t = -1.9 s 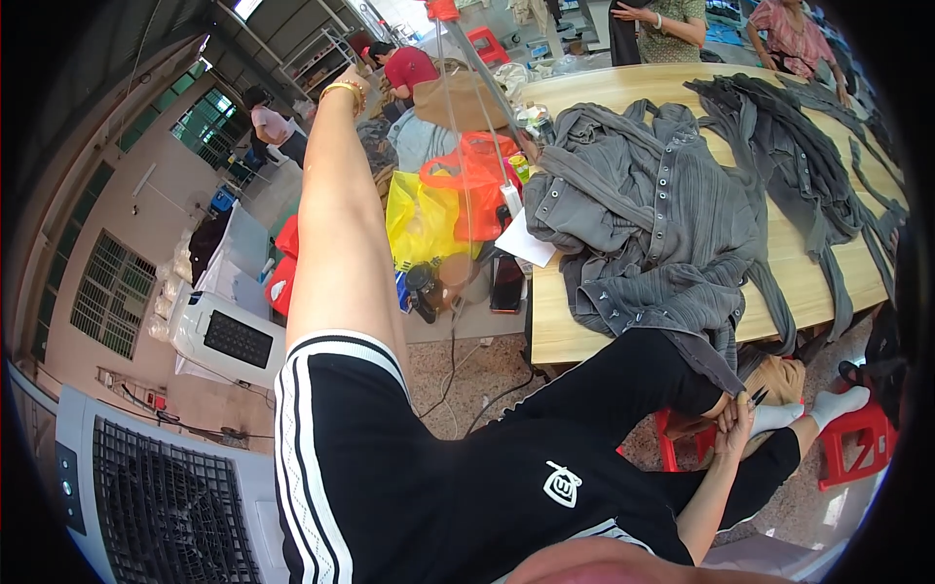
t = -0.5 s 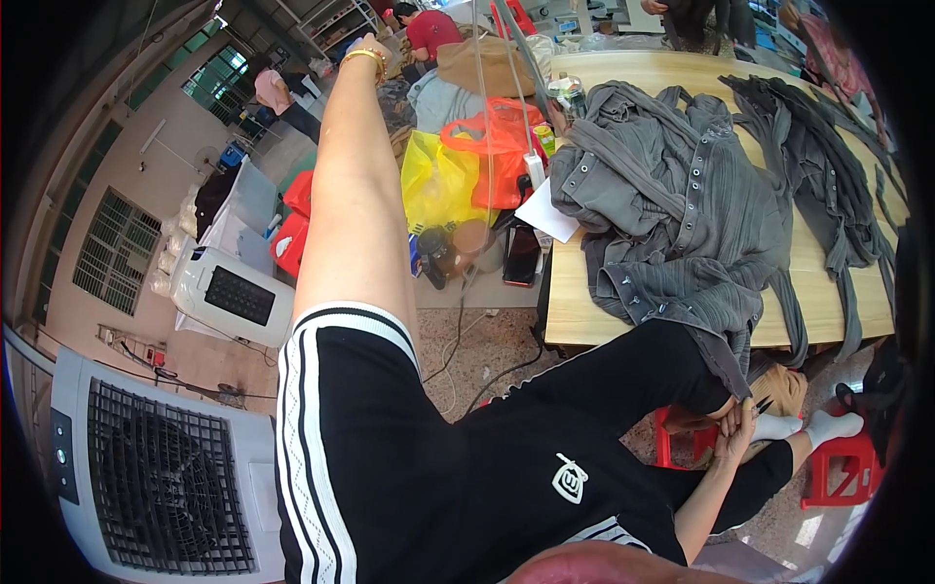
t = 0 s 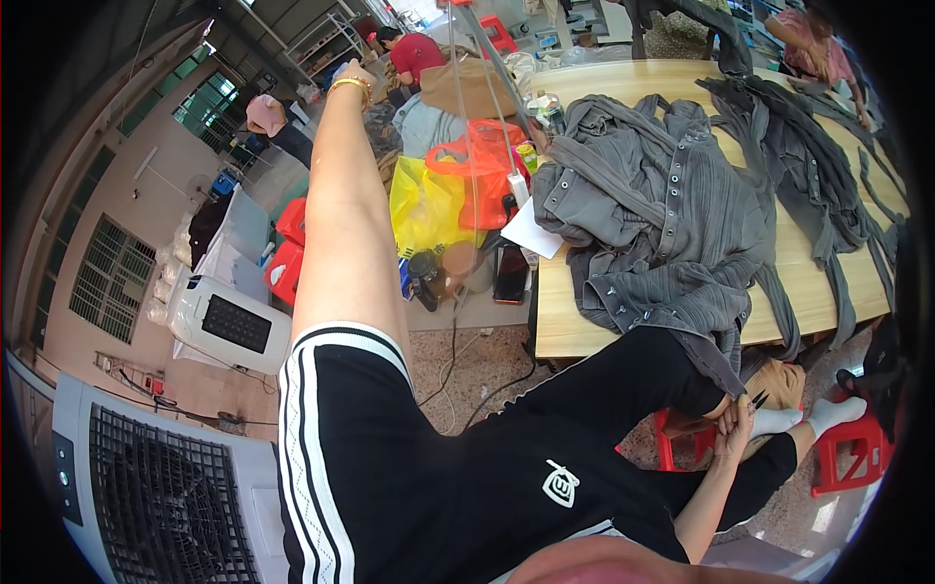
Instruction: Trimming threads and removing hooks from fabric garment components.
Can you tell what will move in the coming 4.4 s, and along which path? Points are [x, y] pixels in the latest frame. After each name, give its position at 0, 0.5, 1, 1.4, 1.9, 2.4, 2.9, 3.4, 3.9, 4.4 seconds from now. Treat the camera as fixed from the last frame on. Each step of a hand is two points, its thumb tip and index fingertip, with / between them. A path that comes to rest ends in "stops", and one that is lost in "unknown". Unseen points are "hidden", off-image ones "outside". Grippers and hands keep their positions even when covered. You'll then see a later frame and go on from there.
grey ribbed garment with metal hooks: [690, 310] [691, 308] [686, 309] [690, 311] [693, 313] [689, 310] [699, 321] [710, 307] [736, 341] [704, 351]
thread snips: [758, 401] [760, 402] [756, 398] [757, 400] [759, 403] [756, 398] [756, 403] [782, 411] [800, 433] [805, 429]
left hand: [363, 82]/[355, 61] [362, 79]/[354, 59] [360, 78]/[355, 56] [365, 74]/[355, 58] [364, 72]/[358, 55] [364, 73]/[362, 52] [646, 271]/[651, 262] [676, 318]/[686, 282] [692, 300]/[692, 297] [640, 294]/[656, 282]
right hand: [746, 398]/[742, 399] [746, 398]/[743, 397] [743, 398]/[741, 398] [744, 397]/[741, 399] [745, 398]/[742, 401] [743, 397]/[741, 399] [744, 400]/[741, 404] [775, 411]/[768, 419] [791, 432]/[790, 430] [796, 430]/[793, 427]

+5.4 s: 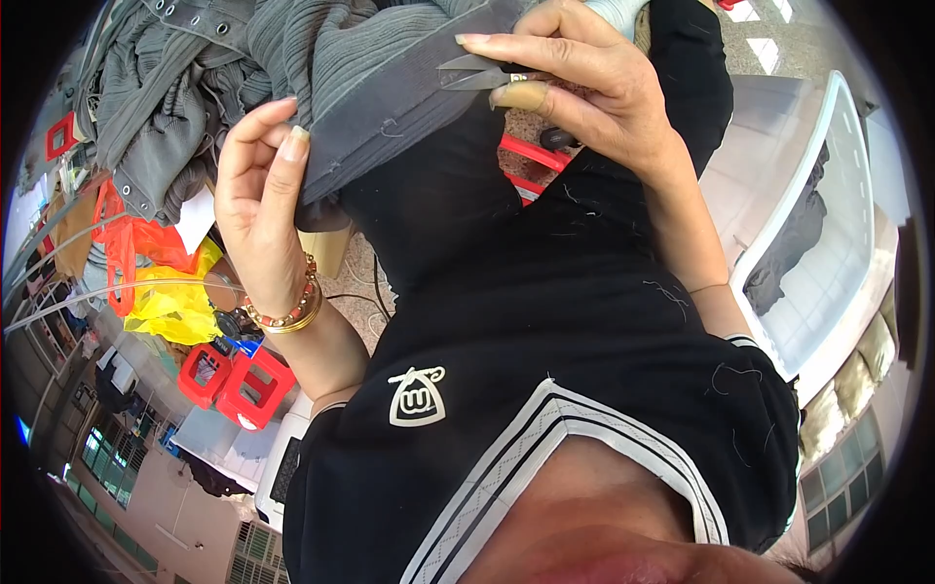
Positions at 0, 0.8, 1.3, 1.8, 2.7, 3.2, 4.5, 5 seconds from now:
grey ribbed garment with metal hooks: [383, 85] [377, 85] [379, 88] [375, 98] [364, 108] [368, 112] [342, 135] [331, 148]
thread snips: [489, 74] [483, 72] [481, 65] [455, 103] [432, 109] [498, 56] [452, 123] [411, 138]
left hand: [295, 138]/[284, 101] [298, 134]/[287, 97] [300, 132]/[288, 95] [305, 131]/[293, 93] [304, 141]/[297, 102] [293, 180]/[298, 153] [265, 181]/[271, 154] [270, 187]/[278, 157]
right hand: [508, 103]/[472, 32] [500, 102]/[464, 42] [504, 88]/[463, 32] [486, 130]/[428, 64] [470, 130]/[407, 81] [479, 70]/[477, 35] [477, 149]/[420, 93] [448, 170]/[378, 97]

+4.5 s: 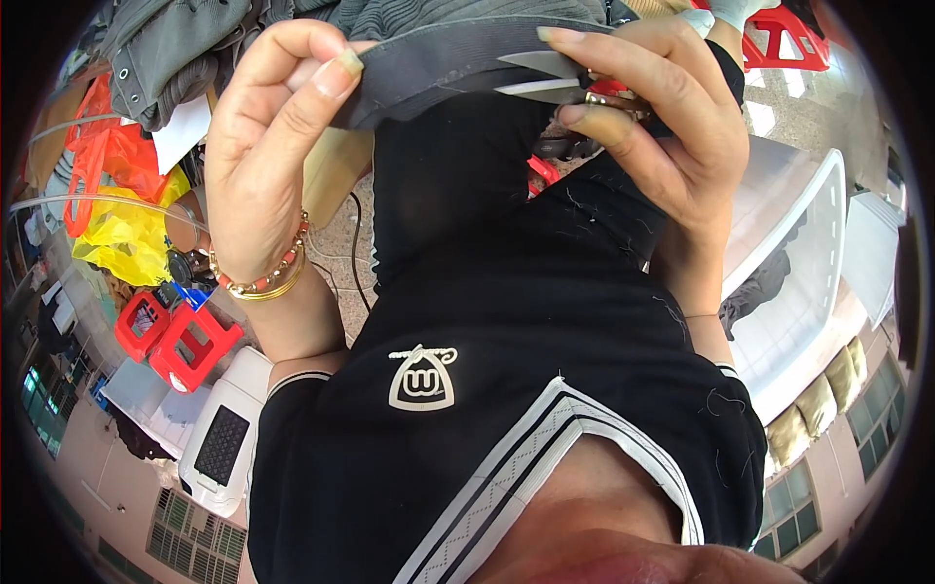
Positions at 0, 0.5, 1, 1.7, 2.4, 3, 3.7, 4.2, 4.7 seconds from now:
grey ribbed garment with metal hooks: [446, 47] [431, 53] [425, 58] [461, 37] [483, 57] [482, 58] [529, 23] [556, 11] [495, 21]
thread snips: [562, 80] [523, 76] [505, 79] [528, 70] [529, 94] [538, 92] [699, 65] [799, 108] [703, 42]
left hand: [325, 69]/[342, 42] [333, 74]/[353, 47] [324, 73]/[341, 47] [382, 23]/outside [445, 7]/outside [455, 9]/outside [388, 59]/outside [378, 56]/[388, 35] [385, 38]/[394, 19]
right hand: [567, 115]/[554, 38] [539, 123]/[516, 23] [531, 134]/[498, 26] [547, 116]/[527, 23] [563, 125]/[517, 55] [565, 126]/[529, 49] [651, 60]/[658, 47] [751, 80]/[747, 64] [661, 38]/outside

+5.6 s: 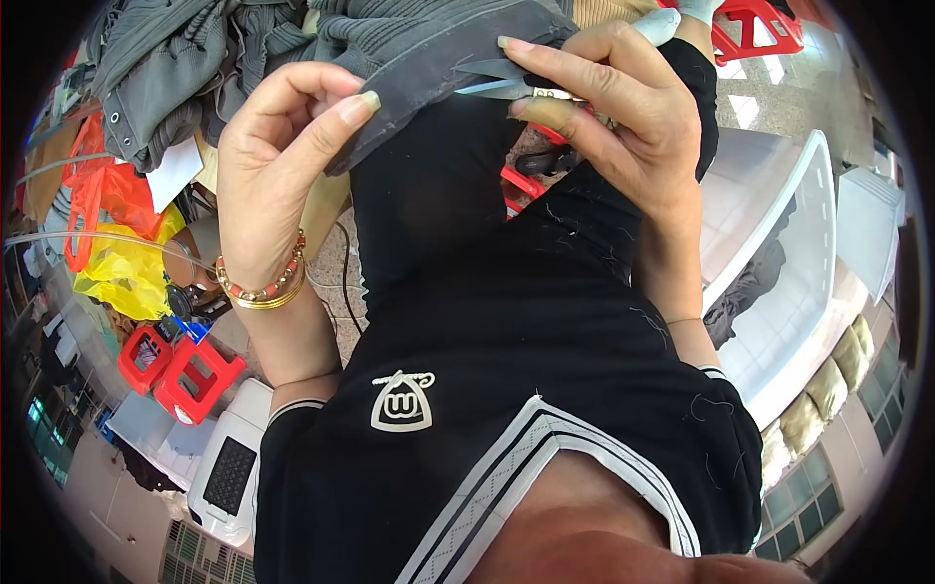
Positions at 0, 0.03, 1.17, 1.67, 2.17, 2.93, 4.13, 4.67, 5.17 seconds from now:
grey ribbed garment with metal hooks: [431, 51] [431, 51] [419, 55] [412, 77] outside [891, 214] outside outside outside
thread snips: [519, 82] [519, 81] [494, 74] [551, 57] [698, 101] hidden [770, 139] [769, 149] [760, 120]
left hand: [364, 105]/[358, 83] [365, 105]/[358, 82] [364, 99]/[359, 77] [305, 108]/[342, 101] [480, 99]/[459, 6] unknown
right hand: [529, 116]/[509, 51] [530, 117]/[509, 51] [510, 110]/[499, 54] [551, 80]/[544, 29] [597, 90]/[602, 36] unknown

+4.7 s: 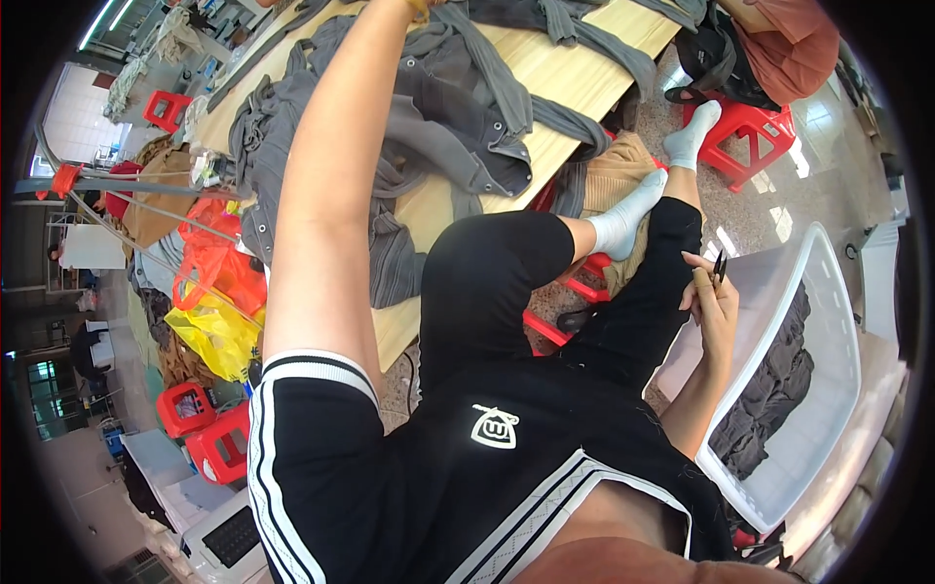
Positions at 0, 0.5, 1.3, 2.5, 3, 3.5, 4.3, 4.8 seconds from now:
grey ribbed garment with metal hooks: [453, 117] [434, 100] hidden [563, 203] [547, 160] [520, 180] [467, 260] [467, 260]
thread snips: [719, 270] [713, 246] [716, 223] [742, 201] [767, 235] [751, 234] [623, 272] [600, 262]
left hand: outside [349, 69]/[341, 76] unknown
right hand: [701, 268]/[688, 256] [693, 247]/[678, 236] [681, 222]/[689, 179] [722, 205]/[715, 161] [706, 204]/[706, 167] [690, 188]/[700, 163] [604, 275]/[592, 254] [572, 272]/[564, 238]

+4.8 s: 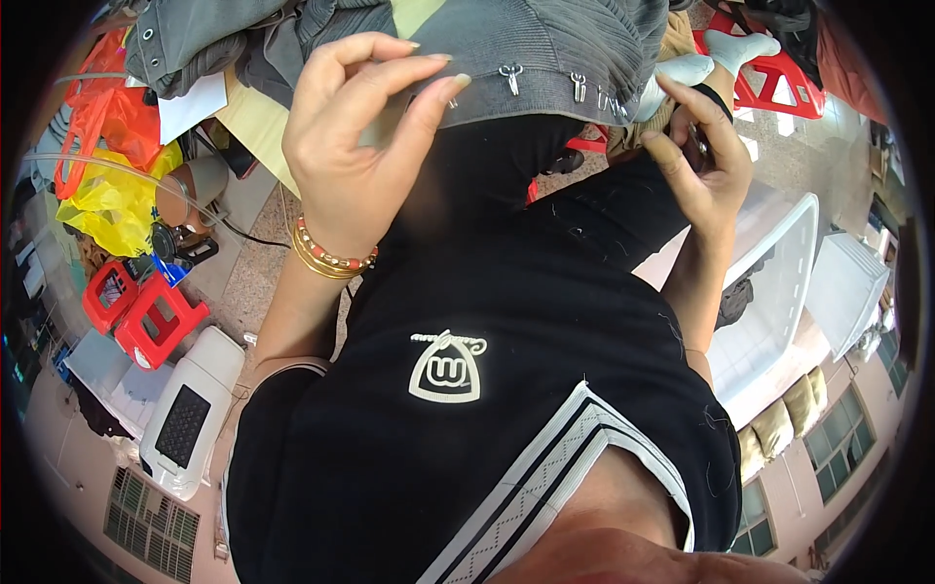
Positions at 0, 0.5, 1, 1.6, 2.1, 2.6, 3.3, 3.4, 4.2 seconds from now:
grey ribbed garment with metal hooks: [533, 58] [494, 62] [482, 64] [499, 60] [469, 61] [460, 55] outside outside outside
thread snips: [695, 142] [586, 83] [541, 92] [581, 74] [511, 86] [491, 83] [516, 80] [514, 84] [682, 37]
left hand: [442, 81]/[440, 57] [419, 82]/[420, 72] [409, 76]/[421, 59] [434, 84]/[432, 70] [418, 74]/[417, 66] [408, 71]/[418, 60] [466, 68]/[451, 64] [457, 79]/[442, 75] [120, 194]/[98, 191]
right hand: [649, 132]/[658, 89] [579, 116]/[575, 53] [563, 123]/[525, 56] [590, 110]/[568, 46] [537, 118]/[520, 50] [511, 103]/[504, 48] [536, 93]/[517, 50] [528, 93]/[509, 50] [651, 23]/outside

